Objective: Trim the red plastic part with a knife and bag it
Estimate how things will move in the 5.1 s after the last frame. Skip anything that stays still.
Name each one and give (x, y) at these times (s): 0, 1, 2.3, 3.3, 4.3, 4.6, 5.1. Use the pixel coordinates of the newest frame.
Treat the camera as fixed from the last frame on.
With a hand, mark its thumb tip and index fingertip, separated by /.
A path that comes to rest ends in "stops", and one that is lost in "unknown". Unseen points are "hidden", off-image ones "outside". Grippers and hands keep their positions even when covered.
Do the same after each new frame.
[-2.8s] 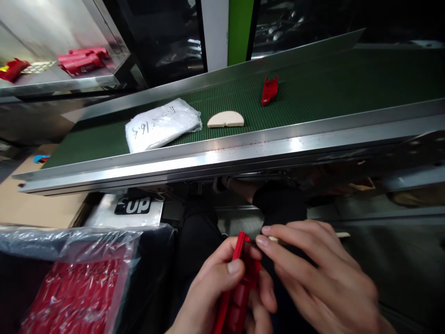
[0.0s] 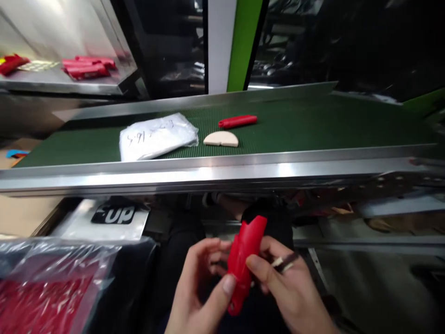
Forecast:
red plastic handle part: (245, 260) (192, 322) (189, 329) (180, 301) (178, 276) (189, 298) (196, 302)
cream-handled trimming knife: (284, 263) (216, 260) (216, 267) (233, 309) (218, 316) (252, 260) (255, 263)
left hand: (231, 273)/(219, 244) (201, 295)/(203, 275) (198, 295)/(204, 276) (183, 258)/(193, 251) (181, 238)/(186, 231) (214, 279)/(198, 254) (220, 290)/(205, 261)
right hand: (247, 260)/(240, 263) (243, 274)/(216, 259) (240, 284)/(216, 270) (234, 321)/(208, 315) (245, 318)/(218, 316) (252, 278)/(226, 264) (250, 278)/(224, 262)

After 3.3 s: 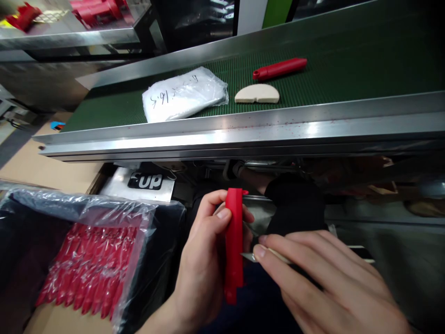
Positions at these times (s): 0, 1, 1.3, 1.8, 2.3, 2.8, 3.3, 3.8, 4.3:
red plastic handle part: (234, 243) (228, 221) (242, 242) (250, 246) (256, 254) (263, 257) (266, 280) (269, 288) (258, 293)
cream-handled trimming knife: (285, 258) (269, 260) (306, 215) (307, 218) (305, 222) (302, 227) (315, 223) (328, 219) (342, 215)
left hand: (229, 208)/(237, 203) (224, 189)/(228, 183) (269, 228)/(241, 206) (279, 238)/(249, 213) (278, 251)/(268, 230) (279, 248)/(277, 226) (260, 245)/(294, 244) (259, 249)/(306, 265) (264, 261)/(306, 282)
right hand: (287, 268)/(258, 260) (302, 267)/(272, 261) (310, 232)/(282, 215) (307, 232)/(279, 213) (325, 226)/(300, 208) (320, 242)/(291, 229) (334, 242)/(310, 228) (323, 247)/(294, 238) (341, 228)/(323, 211)

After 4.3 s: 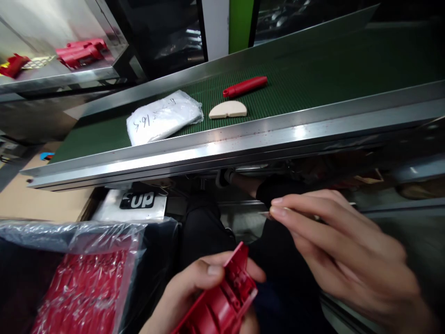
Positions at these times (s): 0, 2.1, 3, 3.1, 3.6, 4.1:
red plastic handle part: (224, 300) (181, 230) (221, 214) (224, 215) (234, 222) (230, 219)
cream-handled trimming knife: (309, 213) (297, 101) stops
left hand: (230, 268)/(268, 283) (162, 203)/(177, 196) (200, 212)/(203, 212) (202, 211)/(204, 203) (214, 226)/(206, 211) (203, 219)/(199, 200)
right hand: (299, 227)/(273, 215) (251, 165)/(239, 156) (248, 220)/(242, 202) (251, 223)/(244, 203) (260, 193)/(256, 195) (271, 231)/(256, 209)

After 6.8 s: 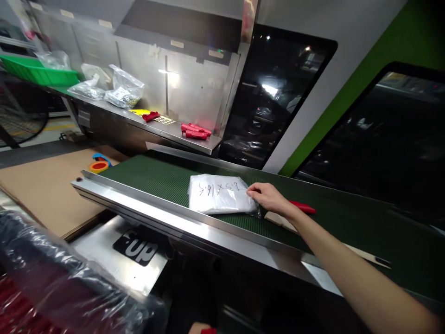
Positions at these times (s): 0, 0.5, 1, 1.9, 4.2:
small clear plastic bag: hidden (268, 207) (284, 307) outside outside
right hand: (244, 192)/(247, 194) (262, 228)/(259, 228) outside outside outside

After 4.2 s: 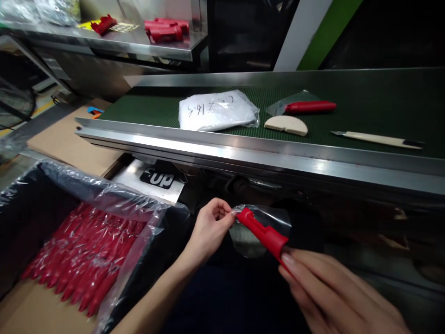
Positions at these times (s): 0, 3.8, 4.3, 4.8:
red plastic handle part: (310, 108) (310, 108) (306, 104) (292, 215)
small clear plastic bag: hidden (256, 186) (254, 208) (252, 225)
left hand: (237, 212)/(232, 215) (248, 183)/(246, 202) unknown
right hand: (291, 281)/(279, 266) (271, 167)/(263, 173) (319, 98)/(326, 100) (339, 258)/(332, 247)

